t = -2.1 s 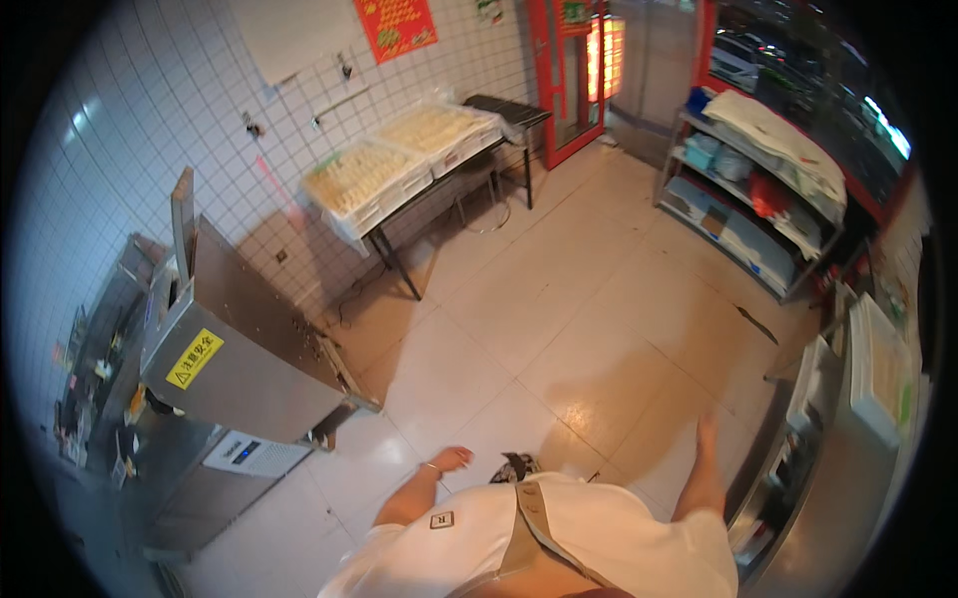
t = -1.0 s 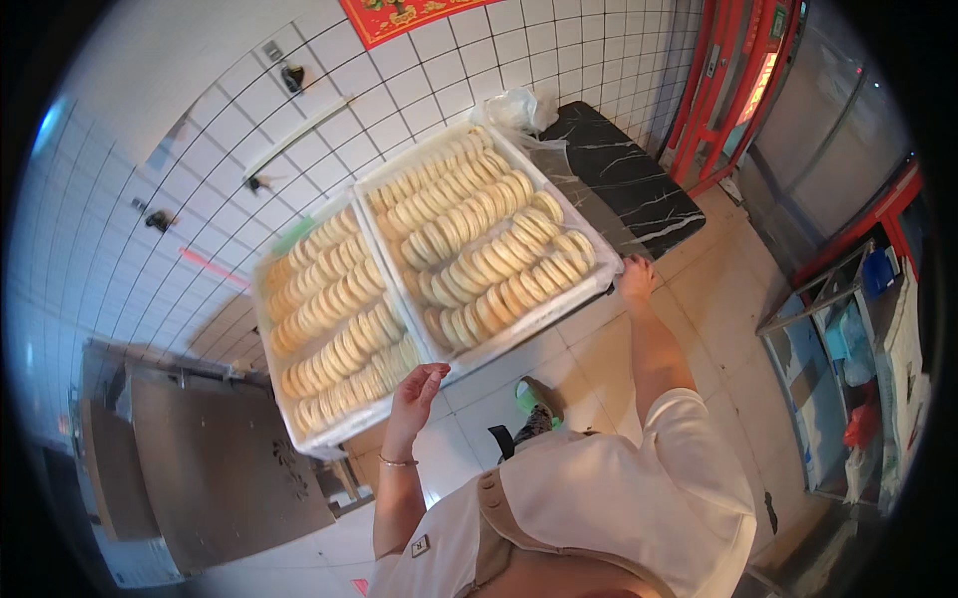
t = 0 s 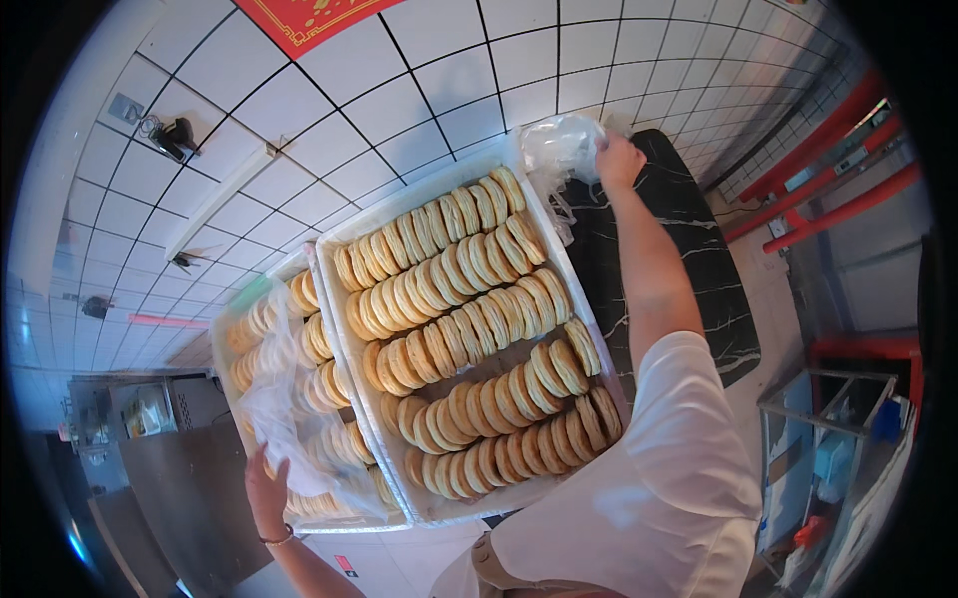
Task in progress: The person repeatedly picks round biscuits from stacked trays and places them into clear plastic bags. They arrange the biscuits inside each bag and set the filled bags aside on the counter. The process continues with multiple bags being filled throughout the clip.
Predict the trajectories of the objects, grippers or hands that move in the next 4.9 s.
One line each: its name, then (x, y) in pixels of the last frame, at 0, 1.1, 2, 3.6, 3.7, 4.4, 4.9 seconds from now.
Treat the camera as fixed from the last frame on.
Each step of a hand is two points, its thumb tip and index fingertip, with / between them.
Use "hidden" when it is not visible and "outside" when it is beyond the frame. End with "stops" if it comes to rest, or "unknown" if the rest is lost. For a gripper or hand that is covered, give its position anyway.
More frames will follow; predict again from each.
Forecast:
translucent plastic cover sheet: (292, 419) (275, 395) (266, 431) stops
clear plastic bag: (563, 149) (614, 133) (365, 456) (387, 442) (387, 443) (378, 474) (370, 430)
stack of round biscuits: (596, 419) (596, 419) (596, 419) (589, 413) (591, 409) (502, 507) (425, 436)
left hand: (283, 466)/(270, 450) (252, 409)/(233, 382) (424, 518)/(453, 524) (331, 477)/(331, 460) (333, 480)/(332, 461) (349, 488)/(362, 471) (281, 520)/(275, 510)
right hand: (594, 138)/(605, 142) (639, 134)/(637, 135) (435, 488)/(427, 435) (582, 424)/(591, 393) (589, 425)/(594, 388) (534, 509)/(523, 450) (426, 409)/(427, 391)

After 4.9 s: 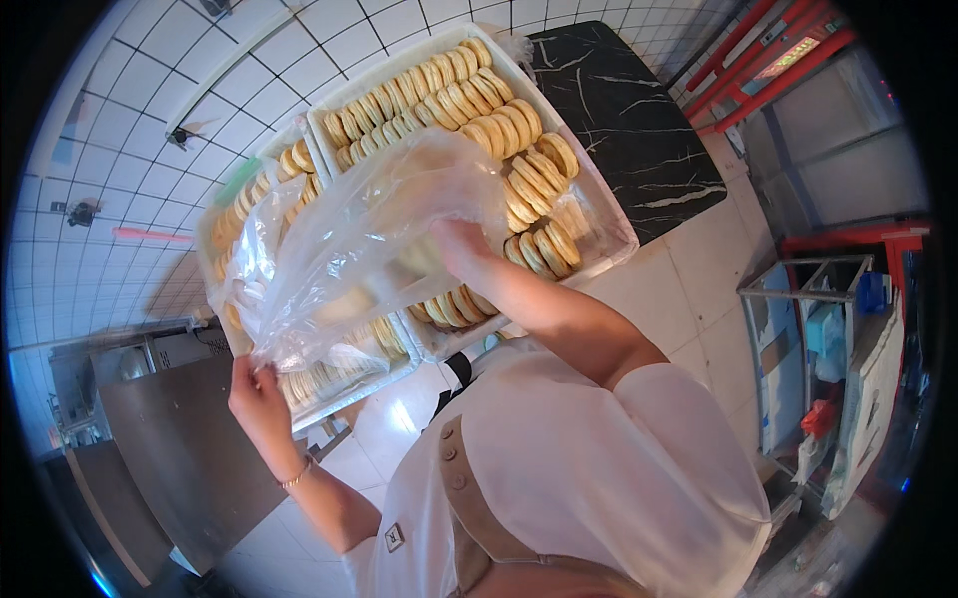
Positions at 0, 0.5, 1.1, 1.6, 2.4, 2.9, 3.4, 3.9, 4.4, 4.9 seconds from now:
clear plastic bag: (367, 239) (311, 278) (286, 332) (289, 343) (307, 339) (329, 356) (276, 382) (296, 361) (279, 371) (262, 383)
stack of round biscuits: (424, 236) (358, 283) (311, 308) (308, 329) (336, 316) hidden hidden hidden hidden hidden
stack of round biscuits: hidden hidden (546, 173) (558, 147) hidden hidden hidden hidden hidden hidden
stack of round biscuits: hidden hidden (523, 196) (523, 196) (546, 171) (502, 168) (337, 335) (326, 342) (320, 343) (281, 372)
left hand: (268, 368)/(262, 357) (177, 290)/(191, 253) (194, 390)/(212, 357) (229, 396)/(225, 368) (284, 429)/(237, 409) (317, 440)/(254, 421) (251, 445)/(241, 429) (246, 461)/(236, 438) (264, 434)/(235, 435) (270, 449)/(254, 414)
right hand: (422, 211)/(421, 198) (434, 230)/(420, 222) (548, 191)/(544, 150) (581, 134)/(562, 126) (553, 193)/(553, 158) (530, 168)/(523, 139) (321, 332)/(316, 309) (544, 276)/(558, 221) (552, 262)/(541, 226) (563, 254)/(556, 213)

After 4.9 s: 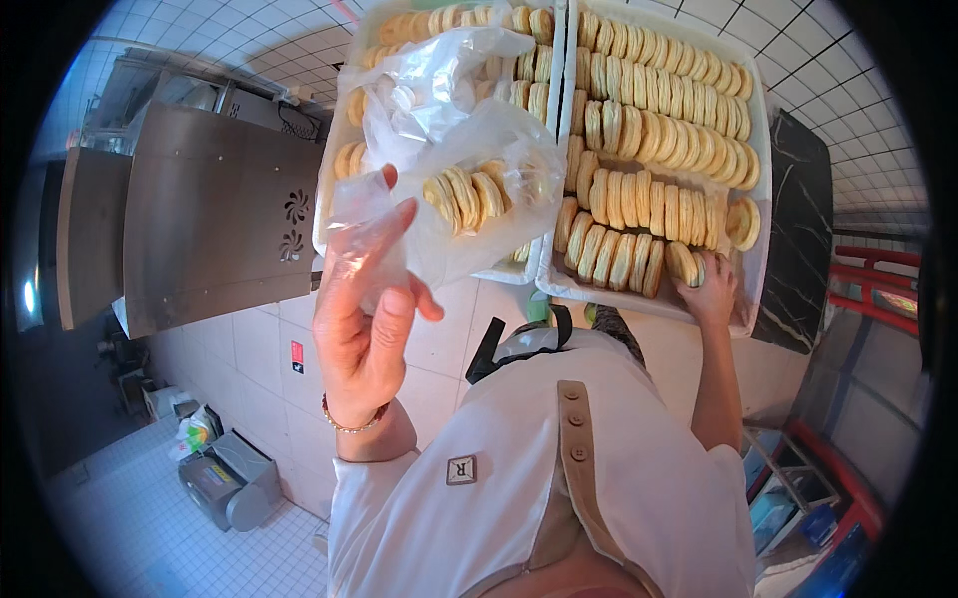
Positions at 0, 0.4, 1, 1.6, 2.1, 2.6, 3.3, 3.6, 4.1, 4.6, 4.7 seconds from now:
clear plastic bag: (457, 194) (433, 202) (440, 201) (470, 187) (472, 188) (467, 195) (470, 186) (473, 184) (455, 180) (386, 199) (376, 199)
stack of round biscuits: (686, 265) (656, 173) (485, 189) hidden hidden hidden hidden hidden hidden hidden hidden
round golden biscuit: hidden hidden (659, 265) (656, 267) (675, 264) (693, 272) (715, 283) stops
stack of round biscuits: hidden hidden hidden hidden (633, 258) (651, 257) (761, 267) (720, 212) (722, 217) (723, 213) (739, 203)
left hand: (399, 283)/(402, 222) (339, 343)/(431, 212) (214, 337)/(299, 178) (207, 257)/(284, 151) (218, 251)/(278, 153) (210, 265)/(274, 161) (220, 240)/(278, 143) (218, 231)/(275, 144) (235, 271)/(295, 175) (271, 452)/(309, 241) (269, 443)/(322, 238)
right hand: (686, 288)/(707, 253) (699, 196)/(675, 168) (639, 209)/(648, 205) (652, 287)/(667, 248) (676, 287)/(688, 246) (639, 262)/(655, 263) (736, 278)/(752, 277) (692, 219)/(717, 220) (709, 227)/(730, 222) (724, 225)/(748, 213) (738, 215)/(755, 205)

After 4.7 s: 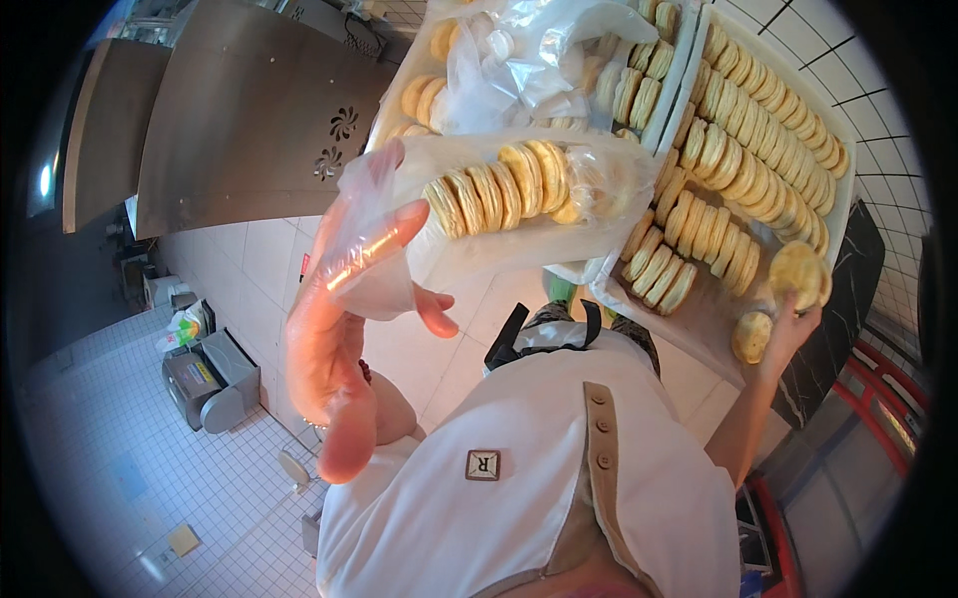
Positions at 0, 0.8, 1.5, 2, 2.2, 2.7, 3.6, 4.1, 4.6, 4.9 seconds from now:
clear plastic bag: (501, 197) (361, 234) (474, 160) (549, 187) (537, 192) (480, 200) (426, 217) (435, 212) (424, 223) (428, 229)
round golden biscuit: (751, 336) (751, 336) (751, 336) (721, 314) (694, 301) stops
stack of round biscuits: (798, 277) (329, 254) (408, 188) (465, 199) (458, 211) (439, 210) (407, 219) (416, 217) (403, 228) (395, 235)
round golden biscuit: hidden hidden (699, 156) (664, 175) (642, 172) hidden hidden hidden hidden hidden
left hand: (310, 492)/(403, 216) (468, 378)/(447, 213) (133, 378)/(187, 90) (245, 409)/(344, 243) (266, 435)/(362, 261) (253, 417)/(346, 240) (256, 414)/(322, 243) (248, 399)/(314, 251) (268, 414)/(375, 263) (285, 419)/(364, 260)
right hand: (794, 288)/(811, 283) (467, 241)/(455, 192) (738, 189)/(750, 138) (748, 314)/(752, 299) (715, 278)/(706, 263) (656, 181)/(667, 180) (569, 170)/(559, 144) (500, 181)/(499, 161) (456, 218)/(458, 186) (489, 224)/(485, 193)

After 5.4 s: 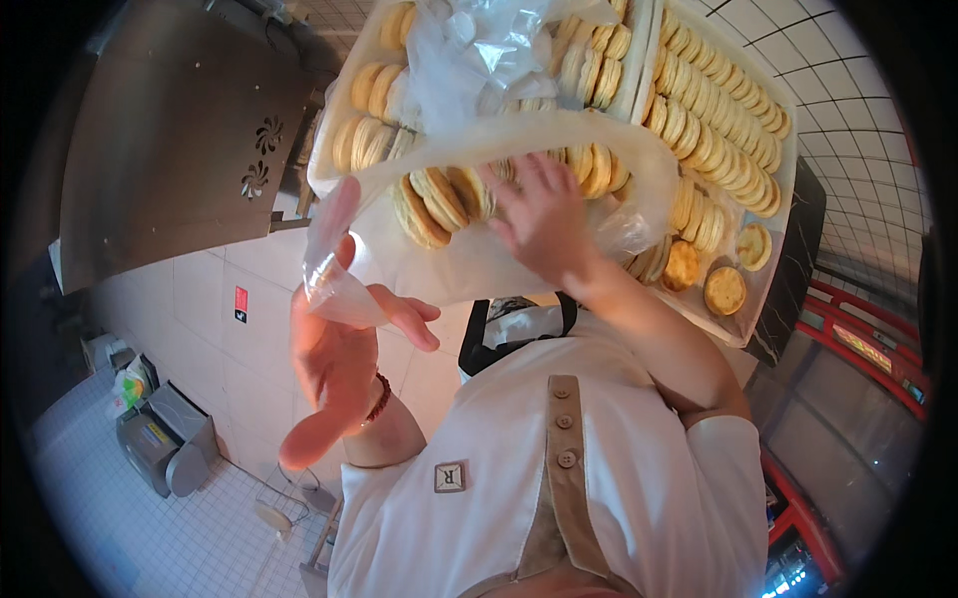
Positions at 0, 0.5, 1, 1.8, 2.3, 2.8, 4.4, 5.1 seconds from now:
clear plastic bag: (491, 202) (502, 181) (486, 181) (563, 174) (557, 183) (553, 182) (566, 183) (911, 372)
stack of round biscuits: (431, 206) (449, 190) (441, 183) (499, 175) (491, 179) (470, 180) hidden hidden
round golden biscuit: hidden hidden hidden (624, 171) (637, 186) (651, 192) (718, 288) (718, 288)
left hand: (278, 478)/(375, 264) (244, 449)/(317, 147) (258, 485)/(347, 129) (271, 461)/(339, 126) (292, 457)/(351, 129) (301, 476)/(393, 176) (177, 384)/(247, 164) unknown
right hand: (501, 212)/(485, 159) (581, 168)/(590, 138) (579, 172)/(589, 139) (613, 168)/(617, 145) (643, 162)/(648, 156) (668, 193)/(676, 164) (691, 242)/(713, 214) unknown

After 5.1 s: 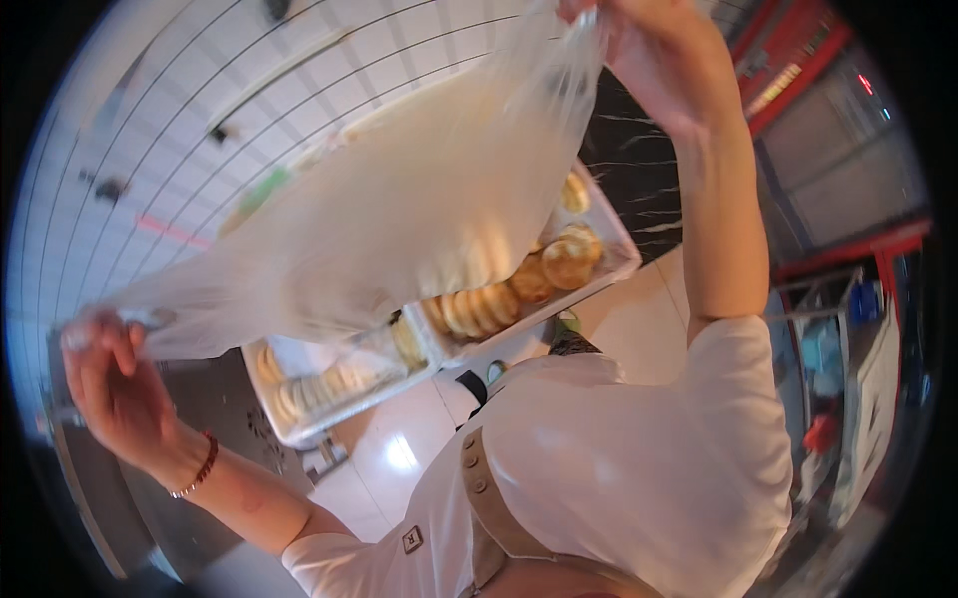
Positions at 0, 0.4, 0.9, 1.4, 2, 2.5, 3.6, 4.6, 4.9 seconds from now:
clear plastic bag: (404, 224) (691, 107) (661, 121) (649, 121) (632, 136) (631, 139) (623, 145) (596, 90) (628, 65)
clear plastic bag: hidden hidden (528, 96) (528, 96) (528, 96) (528, 96) (528, 96) (526, 83) (532, 36)
left hand: (97, 348)/(99, 315) (565, 41)/(578, 35) (655, 127)/(660, 119) (634, 131)/(642, 122) (579, 123)/(591, 122) (614, 105)/(626, 106) (617, 136)/(613, 136) (515, 84)/(506, 82) (507, 69)/(508, 75)
right hand: outside (732, 27)/(721, 22) (646, 132)/(634, 100) (648, 95)/(633, 113) (658, 124)/(650, 102) (628, 121)/(613, 126) (636, 150)/(632, 140) (613, 121)/(603, 106) (605, 104)/(604, 56)

